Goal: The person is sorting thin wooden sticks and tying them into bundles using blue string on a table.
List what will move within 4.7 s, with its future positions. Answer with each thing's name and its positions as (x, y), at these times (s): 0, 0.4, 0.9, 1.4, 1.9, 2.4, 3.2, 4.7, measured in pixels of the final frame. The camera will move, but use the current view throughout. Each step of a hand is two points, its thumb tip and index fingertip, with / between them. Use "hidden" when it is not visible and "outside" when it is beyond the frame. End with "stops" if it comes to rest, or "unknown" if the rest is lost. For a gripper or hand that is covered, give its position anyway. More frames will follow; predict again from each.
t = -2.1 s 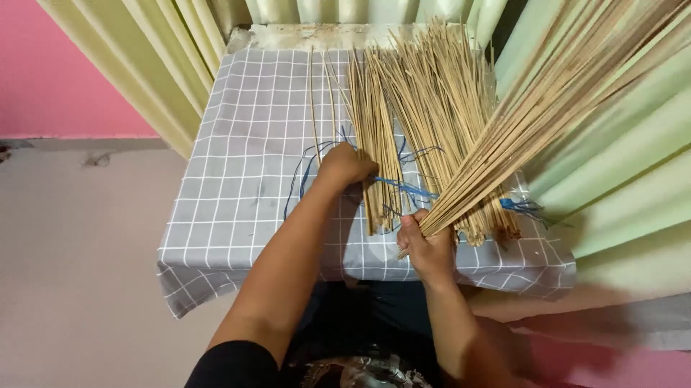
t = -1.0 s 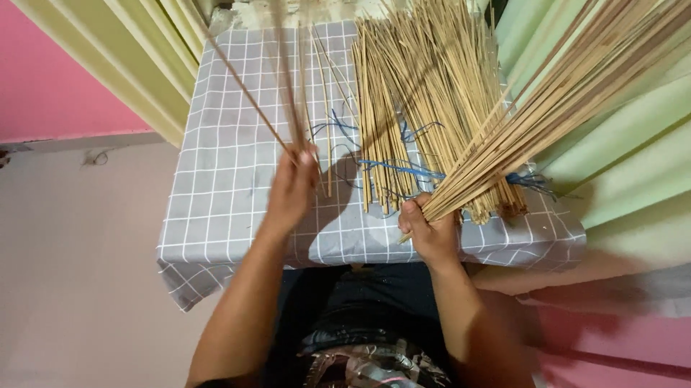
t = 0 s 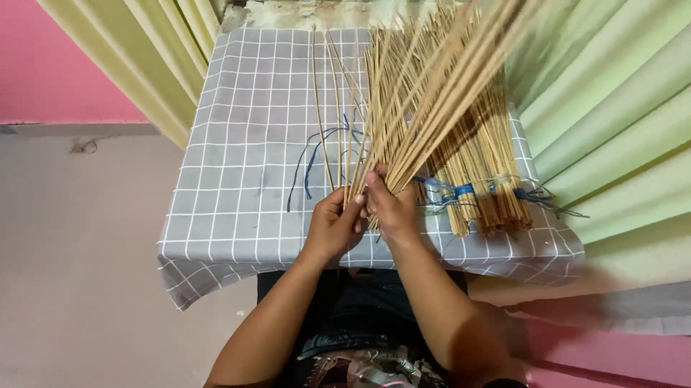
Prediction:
thick bundle of thin wooden sticks: (443, 102) (467, 109) (462, 105) (467, 111) (480, 114) (527, 160) (349, 121) (208, 286)
small handful of thin sticks: (373, 119) (368, 116) (399, 105) (416, 118) (428, 119) hidden hidden hidden
left hand: (363, 196)/(368, 205) (359, 196)/(367, 199) (368, 201)/(371, 200) (376, 206)/(377, 220) (397, 243)/(380, 226) (392, 246)/(386, 229) (359, 261)/(366, 185) (323, 290)/(322, 294)
right hand: (371, 172)/(369, 174) (392, 168)/(385, 167) (381, 169)/(378, 171) (384, 169)/(385, 164) (388, 178)/(388, 175) (445, 191)/(432, 210) (341, 267)/(361, 276) (346, 317)/(351, 291)

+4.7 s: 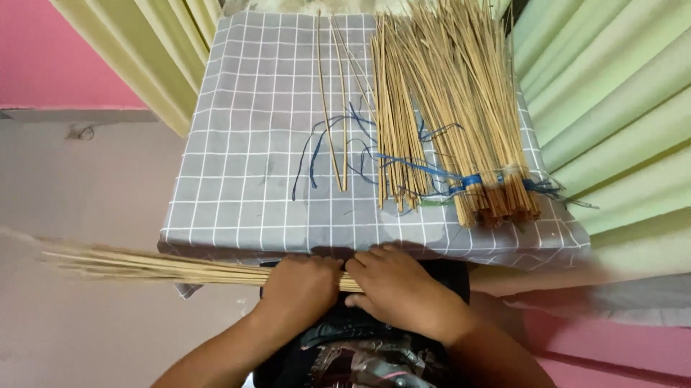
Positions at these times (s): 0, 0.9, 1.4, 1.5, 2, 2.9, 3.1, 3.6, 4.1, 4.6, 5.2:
thick bundle of thin wooden sticks: (211, 273) (501, 101) (505, 111) (504, 110) (499, 114) (504, 106) (496, 95) (532, 128) (564, 143) (225, 126) (162, 184)
pair of thin wooden sticks: (336, 108) (329, 104) (368, 115) (382, 119) (382, 119) (348, 108) (337, 105) hidden hidden hidden hidden
long blue string: (325, 129) (325, 129) (335, 104) (321, 92) (323, 128) stops
left hand: (326, 278)/(325, 282) (341, 168)/(327, 162) (293, 129)/(281, 130) (280, 122)/(263, 129) (325, 166)/(331, 158) (326, 175)/(320, 171) (307, 182)/(302, 174) (388, 237)/(400, 211) (374, 224)/(354, 232) (342, 253)/(343, 236) (318, 224)/(309, 248)
right hand: (350, 305)/(355, 279) (432, 200)/(428, 207) (435, 199)/(433, 205) (435, 199)/(434, 206) (422, 201)/(410, 192) (415, 192)/(411, 202) (412, 190)/(406, 203) (421, 179)/(412, 182) (434, 186)/(435, 219) (317, 285)/(324, 205) (319, 284)/(340, 283)

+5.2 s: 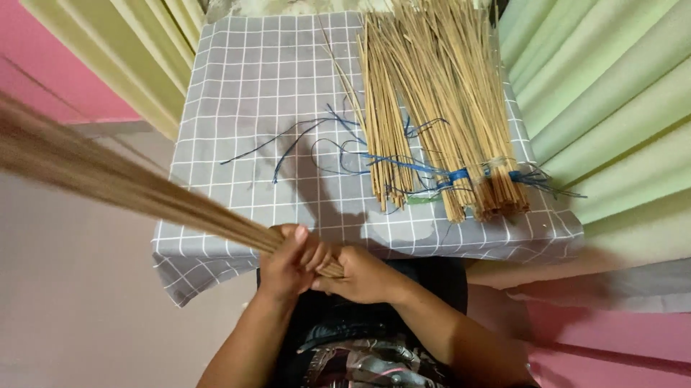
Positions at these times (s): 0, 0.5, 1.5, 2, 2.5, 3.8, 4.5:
thick bundle of thin wooden sticks: (146, 194) (195, 246) (148, 326) (136, 315) (125, 205) (152, 146) (160, 140)
long blue string: (308, 129) (308, 129) (279, 81) (313, 77) (409, 66) (350, 168) (359, 166)
left hand: (305, 225)/(298, 250) (338, 300)/(346, 269) (213, 280)/(209, 293) (207, 270)/(198, 283) (224, 160)/(210, 180) (345, 126)/(321, 139) (347, 146)/(324, 150)
right hand: (309, 286)/(331, 283) (326, 255)/(331, 240) outside unknown

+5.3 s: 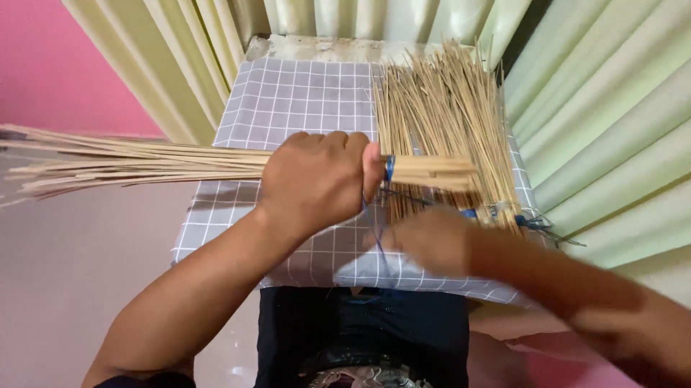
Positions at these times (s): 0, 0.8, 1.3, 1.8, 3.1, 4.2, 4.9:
thick bundle of thin wooden sticks: (238, 164) (230, 166) (224, 177) (238, 187) (239, 198) (239, 199) (306, 137)
long blue string: (389, 168) (380, 166) (381, 181) (386, 205) (375, 213) (369, 210) hidden
left hand: (376, 150)/(348, 168) (369, 150)/(342, 167) (362, 166)/(339, 176) (370, 193)/(351, 193) (363, 195)/(339, 207) (359, 193)/(336, 210) (434, 225)/(415, 223)
right hand: (388, 244)/(367, 249) (377, 302)/(396, 298) (395, 217)/(381, 235) (413, 130)/(397, 137) (398, 152)/(387, 163) (374, 239)/(367, 229) (409, 228)/(390, 231)

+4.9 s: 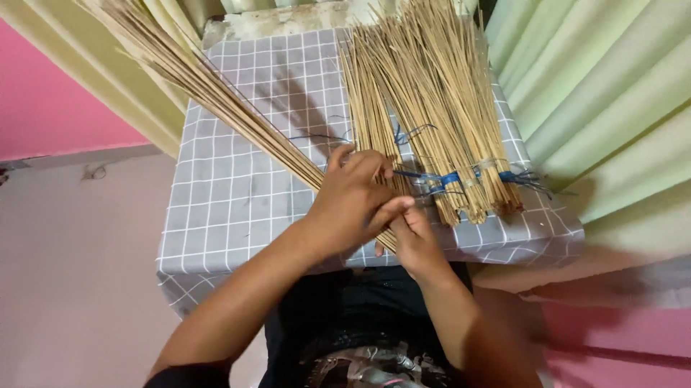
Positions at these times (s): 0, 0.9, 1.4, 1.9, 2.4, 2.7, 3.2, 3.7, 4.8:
thick bundle of thin wooden sticks: (259, 129) (325, 168) (313, 176) (313, 182) (308, 183) (309, 186) (312, 186) (313, 185) (407, 114)
long blue string: hidden (353, 237) (341, 243) (340, 252) (334, 244) (337, 254) (339, 256) (339, 258) (460, 216)
left hand: (407, 204)/(390, 203) (356, 219)/(350, 232) (339, 244)/(339, 238) (334, 239)/(337, 231) (327, 243)/(333, 239) (339, 252)/(341, 248) (338, 249)/(344, 241) (323, 249)/(329, 244) (294, 266)/(300, 257)
right hand: (388, 207)/(370, 213) (366, 231)/(358, 241) (346, 233)/(338, 236) (348, 229)/(357, 199) (334, 241)/(327, 228) (343, 240)/(336, 244) (334, 245)/(327, 249) (343, 242)/(332, 248) (464, 240)/(466, 194)

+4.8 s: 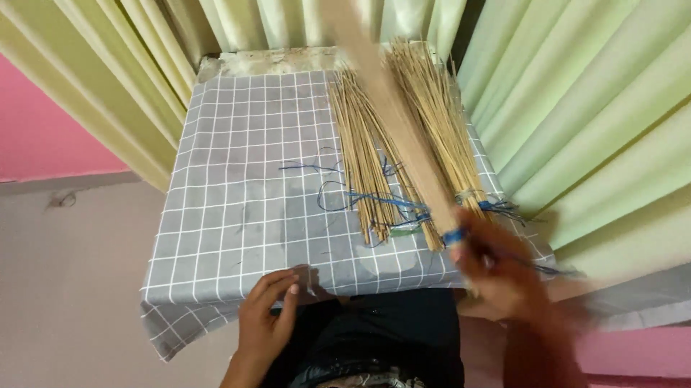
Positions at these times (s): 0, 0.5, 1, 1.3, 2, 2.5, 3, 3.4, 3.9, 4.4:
thick bundle of thin wooden sticks: (408, 145) (428, 149) (422, 141) stops
bunch of loose wooden sticks: (362, 156) (362, 156) (358, 154) (345, 150) (330, 145) (307, 127) (300, 103) (311, 110) (193, 105) (125, 121)
long blue string: (453, 236) (451, 213) (450, 195) stops
short thin blue string: (309, 166) (309, 166) (309, 166) (309, 166) (309, 166) (333, 165) (336, 150) (336, 140) (336, 134) (296, 158)
left hand: (294, 288)/(299, 280) (328, 254)/(330, 246) (356, 177)/(358, 172) (379, 155)/(359, 162) (348, 147)/(331, 140) (311, 123)/(315, 128) (323, 65)/(327, 73) (339, 117)/(353, 99) (174, 53)/(186, 60) (139, 91)/(159, 101)
right hand: (457, 258)/(458, 216) (449, 210)/(442, 188) (435, 257)/(441, 225) (475, 292)/(471, 284) (474, 299)/(471, 287) (464, 292)/(456, 287) (441, 256)/(443, 242) (341, 152)/(334, 126) (378, 135)/(377, 153) (462, 52)/(444, 58)

